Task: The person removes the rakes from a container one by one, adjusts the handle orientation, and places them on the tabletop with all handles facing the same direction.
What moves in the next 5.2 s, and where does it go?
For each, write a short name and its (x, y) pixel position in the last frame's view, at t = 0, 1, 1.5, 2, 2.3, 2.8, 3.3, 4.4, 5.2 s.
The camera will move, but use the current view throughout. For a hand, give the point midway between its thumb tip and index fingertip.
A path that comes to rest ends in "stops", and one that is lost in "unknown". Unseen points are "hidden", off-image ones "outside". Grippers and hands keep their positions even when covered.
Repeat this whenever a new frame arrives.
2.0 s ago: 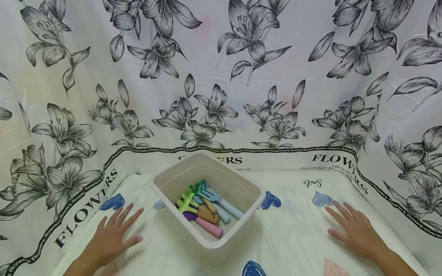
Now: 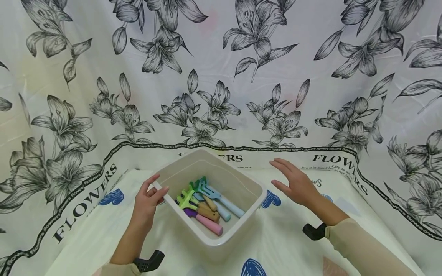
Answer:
light green rake with wooden handle: (197, 208) (197, 208) (197, 208) (197, 208) (197, 208) (197, 208) (197, 208) (194, 204) (196, 190)
right hand: (267, 173) (230, 157) (210, 165) (186, 179) (181, 189) (186, 210) (191, 221) (188, 225) (186, 194)

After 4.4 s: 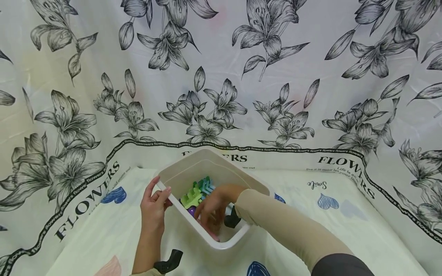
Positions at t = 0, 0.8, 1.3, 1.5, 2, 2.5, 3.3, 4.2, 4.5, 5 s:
light green rake with wooden handle: (198, 205) (201, 191) (204, 194) (204, 190) (214, 173) (234, 145) (264, 162) (278, 186) (274, 187) (273, 185)
right hand: (193, 226) (191, 194) (207, 182) (211, 177) (229, 164) (249, 147) (274, 167) (280, 194) (274, 200) (271, 200)

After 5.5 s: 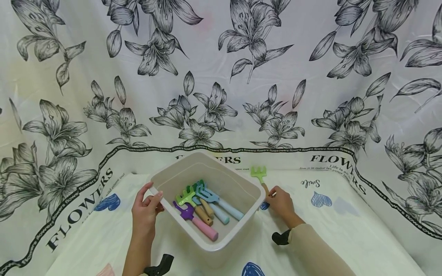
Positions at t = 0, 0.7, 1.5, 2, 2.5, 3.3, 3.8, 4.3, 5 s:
right hand: (264, 199) (265, 198) (263, 167) (255, 155) (231, 150) (196, 161) (188, 172) (182, 186) (188, 208)

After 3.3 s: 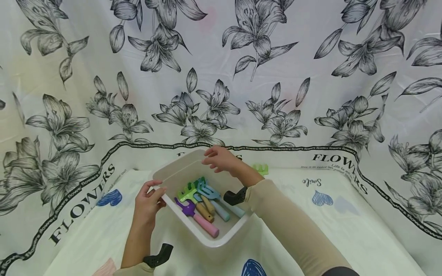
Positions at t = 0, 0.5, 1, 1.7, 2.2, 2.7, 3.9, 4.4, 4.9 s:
dark green rake with pale wooden handle: (204, 192) (204, 192) (204, 192) (204, 192) (199, 187) (199, 183) (210, 160) (218, 155) (230, 153)
right hand: (198, 159) (190, 170) (184, 183) (190, 205) (190, 201) (194, 177) (211, 149) (227, 147) (241, 149)

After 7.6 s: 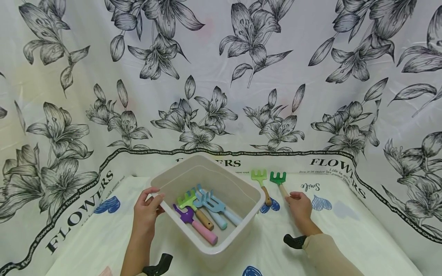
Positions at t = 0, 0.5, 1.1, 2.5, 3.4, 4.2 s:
right hand: (285, 197) (285, 196) (284, 195) (249, 142) (210, 154) (195, 176)

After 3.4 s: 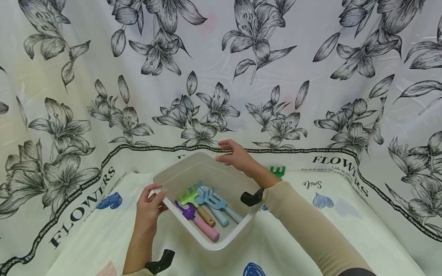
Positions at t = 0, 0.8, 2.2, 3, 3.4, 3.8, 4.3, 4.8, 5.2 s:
light blue plastic rake: (224, 206) (224, 206) (212, 205) (208, 212) (210, 214) (208, 208) (207, 195) (212, 187) (219, 175)
right hand: (212, 151) (196, 173) (207, 213) (201, 216) (198, 217) (195, 212) (199, 198) (211, 185) (220, 177)

